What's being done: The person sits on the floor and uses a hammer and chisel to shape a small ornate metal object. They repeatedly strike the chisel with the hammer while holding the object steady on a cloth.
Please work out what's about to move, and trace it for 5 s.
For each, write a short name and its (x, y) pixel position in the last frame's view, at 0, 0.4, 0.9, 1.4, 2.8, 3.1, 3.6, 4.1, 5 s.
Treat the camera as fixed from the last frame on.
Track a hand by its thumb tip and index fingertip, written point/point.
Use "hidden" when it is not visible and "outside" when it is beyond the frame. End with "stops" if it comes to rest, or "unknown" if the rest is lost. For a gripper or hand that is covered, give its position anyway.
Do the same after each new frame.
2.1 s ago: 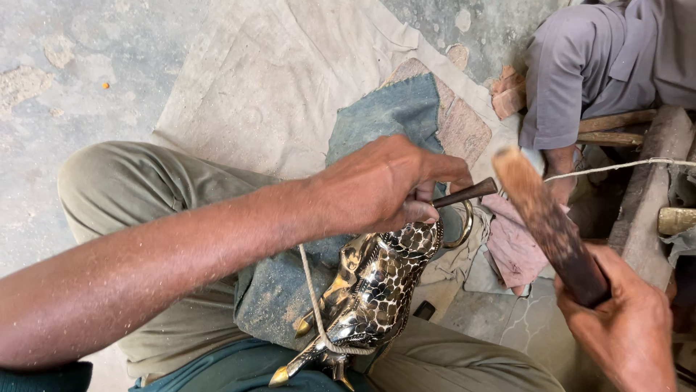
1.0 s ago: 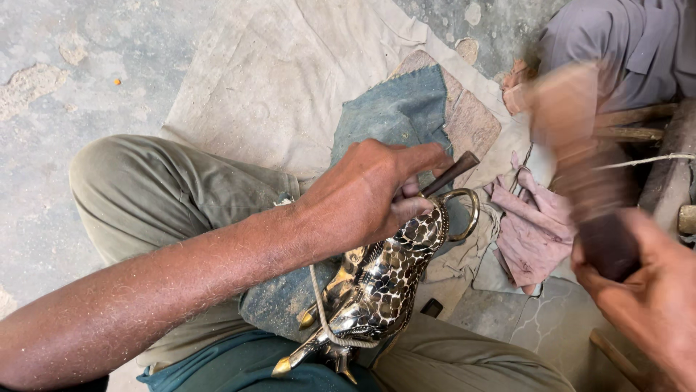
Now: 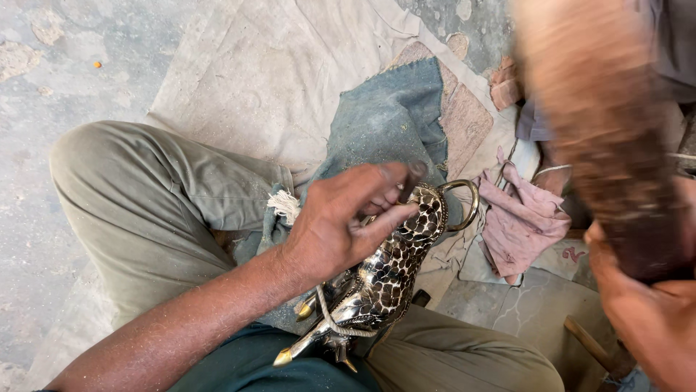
wooden mallet stick: (604, 136) (528, 174) (538, 160) (551, 143) (633, 301) (596, 281) (566, 287) (582, 289) (656, 285)
small metal chisel: (411, 183) (404, 198) (398, 196) (398, 203) (498, 192) (499, 200) (499, 205) (500, 207) (491, 197)
left hand: (410, 214)/(406, 174) (411, 223)/(402, 193) (405, 219)/(396, 187) (407, 224)/(394, 198) (462, 212)/(506, 192) (458, 222)/(514, 200) (454, 220)/(504, 213) (451, 224)/(502, 217) (445, 218)/(493, 211)
right hand: (639, 224)/(607, 204) (590, 247)/(604, 200) (596, 262)/(620, 200) (623, 281)/(607, 196) (527, 316)/(558, 296) (535, 316)/(557, 306) (532, 320)/(546, 310) (535, 317)/(552, 306) (563, 307)/(577, 299)

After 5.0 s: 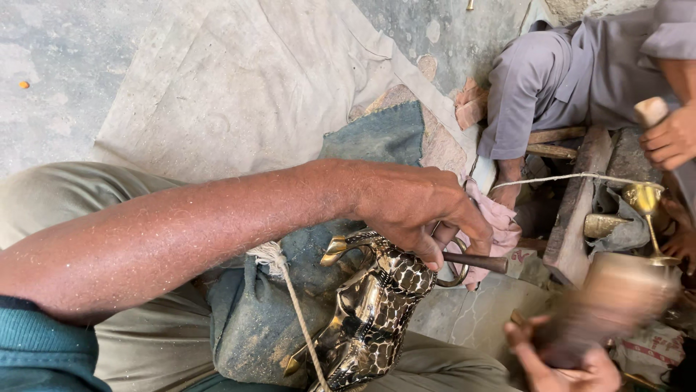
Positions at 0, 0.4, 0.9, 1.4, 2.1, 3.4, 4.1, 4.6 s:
wooden mallet stick: (596, 316) (546, 310) (578, 303) (524, 315) (560, 343) (433, 200) (430, 192) (465, 171)
small metal chisel: (473, 260) (468, 261) (466, 256) (408, 183) (370, 252) (375, 241) stops
left hand: (430, 277)/(475, 273) (432, 280)/(475, 270) (427, 272)/(465, 262) (402, 209)/(421, 169) (389, 279)/(368, 271) (390, 275)/(375, 254) (386, 277)/(373, 243) (386, 275)/(378, 237)
right hand: (522, 333)/(534, 327) (535, 338)/(552, 317) (547, 338)/(560, 318) (471, 332)/(487, 322) (518, 331)/(540, 293) (494, 219)/(474, 189) (483, 225)/(468, 190) (495, 229)/(481, 196)

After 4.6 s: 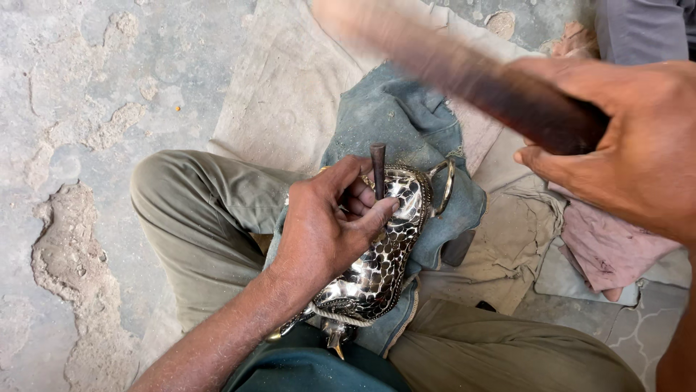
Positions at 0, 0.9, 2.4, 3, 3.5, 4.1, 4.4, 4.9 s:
wooden mallet stick: (468, 74) (494, 90) (505, 180) (535, 162) (514, 211) (566, 170) (514, 220) (512, 225)
small metal chisel: (378, 172) (386, 179) (404, 205) (400, 204) (407, 213) (410, 213) (411, 219) (422, 233)
left hand: (392, 208)/(381, 168) (395, 214)/(384, 179) (405, 233)/(398, 199) (402, 236)/(391, 206) (404, 241)/(400, 208) (406, 243)/(405, 210) (407, 247)/(405, 214) (412, 261)/(421, 225)
right hand: (535, 144)/(495, 99) (540, 164)/(518, 122) (549, 225)/(536, 177) (541, 238)/(541, 185) (548, 255)/(536, 213) (545, 258)/(551, 221) (545, 262)/(546, 220) (546, 279)/(547, 233)

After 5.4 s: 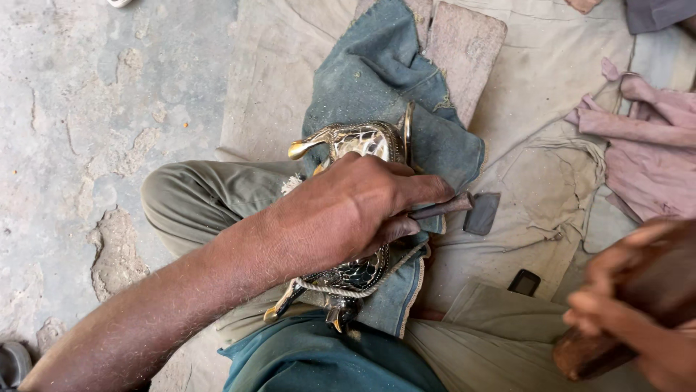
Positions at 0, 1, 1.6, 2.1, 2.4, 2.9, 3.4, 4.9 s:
wooden mallet stick: (636, 305) (648, 264) (644, 168) (567, 140) (525, 182) (516, 158) (564, 130) (641, 333)
small metal chisel: (438, 208) (444, 206) (391, 181) (396, 184) (396, 190) (400, 179) (411, 190) (416, 213)
left hand: (418, 232)/(455, 193) (422, 228)/(455, 190) (392, 218)/(377, 194) (394, 220)/(387, 184) (392, 222)/(390, 186) (397, 218)/(385, 189) (398, 223)/(395, 193) (403, 249)/(416, 206)
right hand: (584, 291)/(600, 271) (552, 315)/(580, 294) (576, 272)/(598, 224) (587, 222)/(599, 144) (574, 222)/(567, 160) (565, 214)/(551, 150) (566, 231)/(574, 192) (576, 334)/(626, 261)

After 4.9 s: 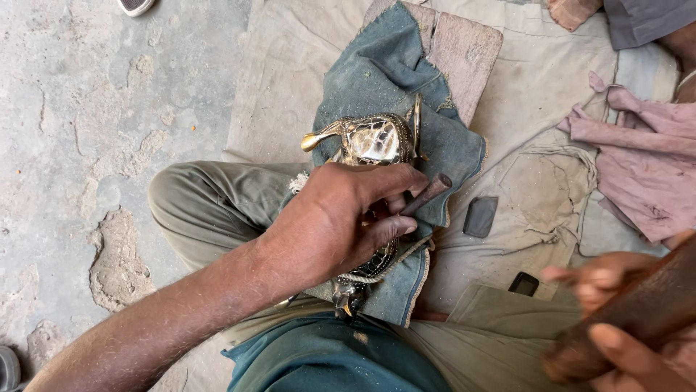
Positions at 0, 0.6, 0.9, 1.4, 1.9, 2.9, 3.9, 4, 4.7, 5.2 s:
wooden mallet stick: (636, 310) (603, 194) (591, 201) (589, 238) (531, 266) (539, 291) (574, 331) (518, 307) (526, 330) (527, 346)
small metal chisel: (424, 197) (426, 186) (431, 196) (445, 204) (450, 217) (457, 242) (459, 280) (455, 284) (452, 301) (444, 308)
left hand: (412, 232)/(424, 190) (413, 222)/(427, 181) (414, 227)/(434, 186) (411, 220)/(444, 189) (408, 219)/(454, 195) (417, 222)/(472, 218) (443, 253)/(445, 267) (450, 258)/(461, 276) (447, 279)/(451, 277) (437, 286)/(443, 288)
right hand: (576, 315)/(620, 244) (548, 263)/(563, 231) (543, 276)/(554, 248) (525, 309)/(535, 281) (512, 317)/(526, 291) (497, 330)/(514, 313) (471, 326)/(492, 323) (460, 330)/(481, 325) (457, 337)/(476, 337) (461, 336)/(490, 337)

